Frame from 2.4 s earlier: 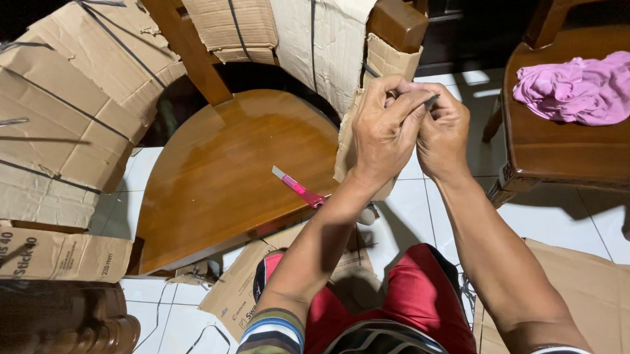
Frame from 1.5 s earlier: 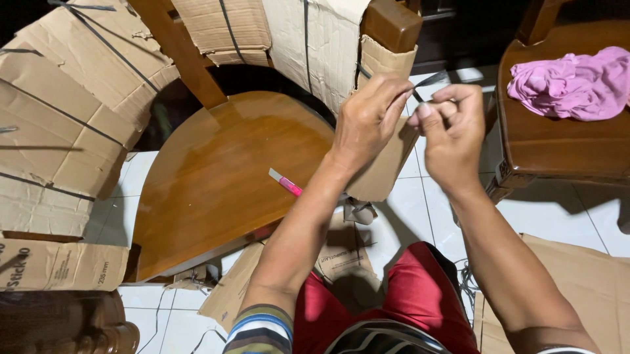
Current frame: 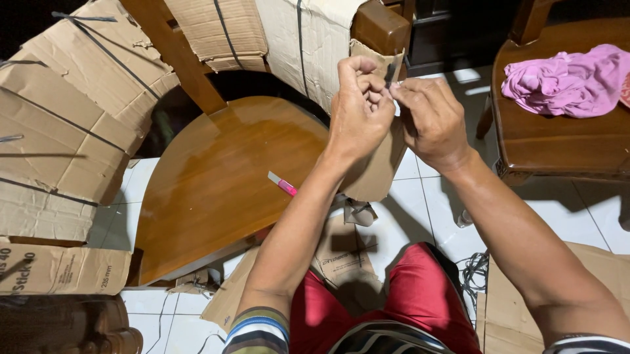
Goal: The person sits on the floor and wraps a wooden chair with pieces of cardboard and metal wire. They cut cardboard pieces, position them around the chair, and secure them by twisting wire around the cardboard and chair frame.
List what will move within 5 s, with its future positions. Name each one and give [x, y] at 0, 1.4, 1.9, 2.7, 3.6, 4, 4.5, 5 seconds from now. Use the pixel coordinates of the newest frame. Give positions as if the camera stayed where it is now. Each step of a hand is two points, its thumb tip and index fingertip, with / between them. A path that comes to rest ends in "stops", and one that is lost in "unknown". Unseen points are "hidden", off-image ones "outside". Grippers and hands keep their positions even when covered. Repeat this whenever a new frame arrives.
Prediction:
short black tie strap: [389, 83] [389, 97] [392, 91] [386, 83] [381, 98] [379, 91] [390, 98] [381, 95]
left hand: [387, 95]/[375, 71] [385, 105]/[382, 107] [383, 96]/[384, 95] [387, 94]/[383, 92] [383, 115]/[380, 100] [388, 103]/[386, 99] [383, 93]/[375, 110] [364, 100]/[357, 107]
right hand: [402, 95]/[396, 87] [396, 98]/[394, 93] [389, 94]/[393, 98] [396, 86]/[397, 86] [389, 103]/[390, 105] [394, 97]/[389, 100] [408, 84]/[414, 97] [417, 72]/[425, 89]

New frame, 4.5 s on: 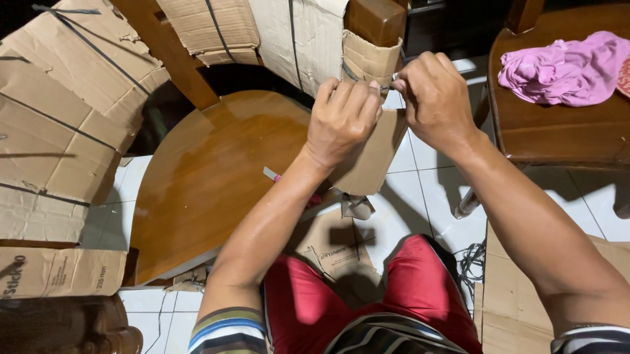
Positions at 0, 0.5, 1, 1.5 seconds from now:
short black tie strap: [384, 88] [374, 86] [367, 86] [367, 86]
folded brown cardboard piece: [380, 128] [380, 128] [363, 110] [356, 101]
left hand: [376, 83]/[368, 102] [357, 92]/[350, 98] [368, 144]/[324, 109] [375, 141]/[338, 122]
right hand: [402, 73]/[408, 88] [411, 62]/[420, 79] [381, 154]/[404, 133] [383, 119]/[383, 97]

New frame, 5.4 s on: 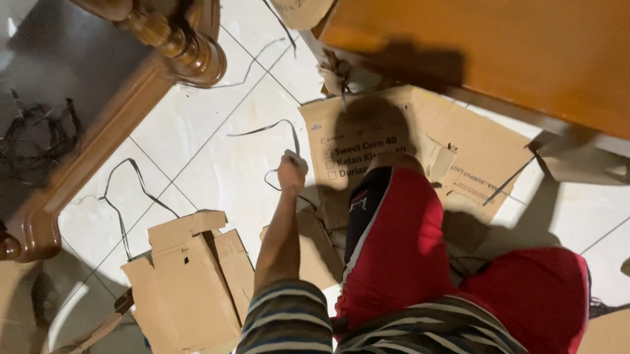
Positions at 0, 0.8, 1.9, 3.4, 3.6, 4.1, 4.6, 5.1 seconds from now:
long black tie strap: [293, 143] outside outside outside outside outside outside outside
left hand: [299, 166]/[293, 162] [392, 205]/[387, 212] outside outside outside outside outside outside

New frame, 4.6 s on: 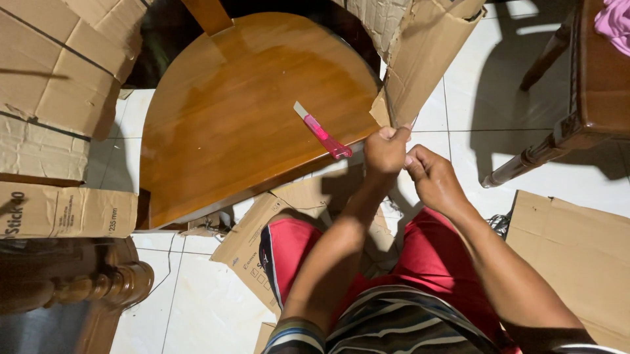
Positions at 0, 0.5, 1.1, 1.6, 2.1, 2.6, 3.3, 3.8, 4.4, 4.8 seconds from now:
long black tie strap: [402, 138] [404, 131] [399, 131] [407, 130] [401, 121] [414, 111] [413, 113] [419, 111] [416, 119] [415, 117]
left hand: [406, 129]/[406, 140] [402, 130]/[404, 146] [395, 131]/[394, 126] [405, 138]/[401, 131] [379, 117]/[378, 125] [374, 85]/[382, 96] [406, 77]/[406, 91] [395, 112]/[393, 110] [409, 124]/[414, 128] [399, 129]/[400, 127]
right hand: [410, 157]/[408, 170] [419, 145]/[407, 127] [408, 128]/[407, 147] [417, 126]/[412, 129] [452, 87]/[453, 88] [472, 89]/[466, 88] [426, 114]/[432, 120] [442, 124]/[437, 123] [433, 146]/[422, 132] [435, 147]/[423, 131]

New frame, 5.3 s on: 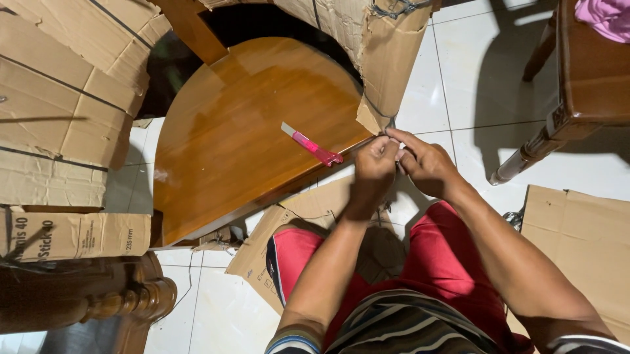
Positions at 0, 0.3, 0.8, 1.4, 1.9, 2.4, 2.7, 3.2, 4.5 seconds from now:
left hand: [397, 145]/[405, 150] [391, 139]/[400, 138] [388, 139]/[375, 129] [395, 148]/[394, 147] [386, 154]/[391, 157] [383, 158]/[390, 161] [385, 160]/[391, 164] [389, 140]/[391, 141] [386, 149]/[388, 155]
right hand: [403, 155]/[388, 130] [408, 150]/[389, 130] [394, 135]/[388, 133] [401, 127]/[395, 129] [405, 116]/[401, 120] [409, 108]/[404, 113] [411, 113]/[405, 118] [412, 121]/[409, 128] [407, 128]/[408, 130]

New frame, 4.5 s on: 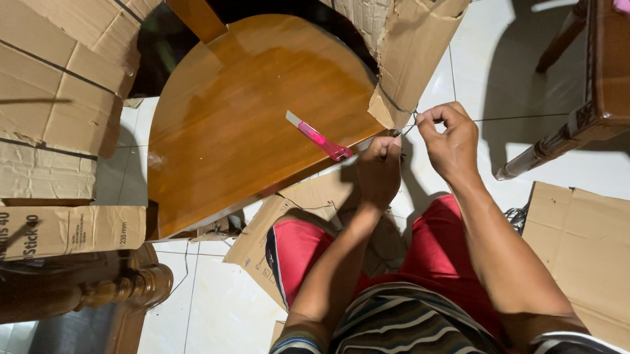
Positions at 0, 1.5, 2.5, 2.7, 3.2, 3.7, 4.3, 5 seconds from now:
long black tie strap: [411, 120] [409, 120] [420, 133] [412, 128] [410, 113] [402, 109] [411, 108] [401, 123]
left hand: [397, 141]/[399, 147] [403, 161]/[403, 165] [405, 124]/[411, 129] [406, 128]/[405, 144] [359, 114]/[368, 130] [366, 76]/[365, 100] [401, 106]/[390, 109] [393, 130]/[396, 124]
right hand: [422, 119]/[423, 121] [418, 115]/[417, 114] [428, 116]/[424, 123] [425, 112]/[421, 120] [445, 129]/[434, 137] [460, 49]/[454, 67] [426, 108]/[420, 116] [409, 137]/[397, 119]

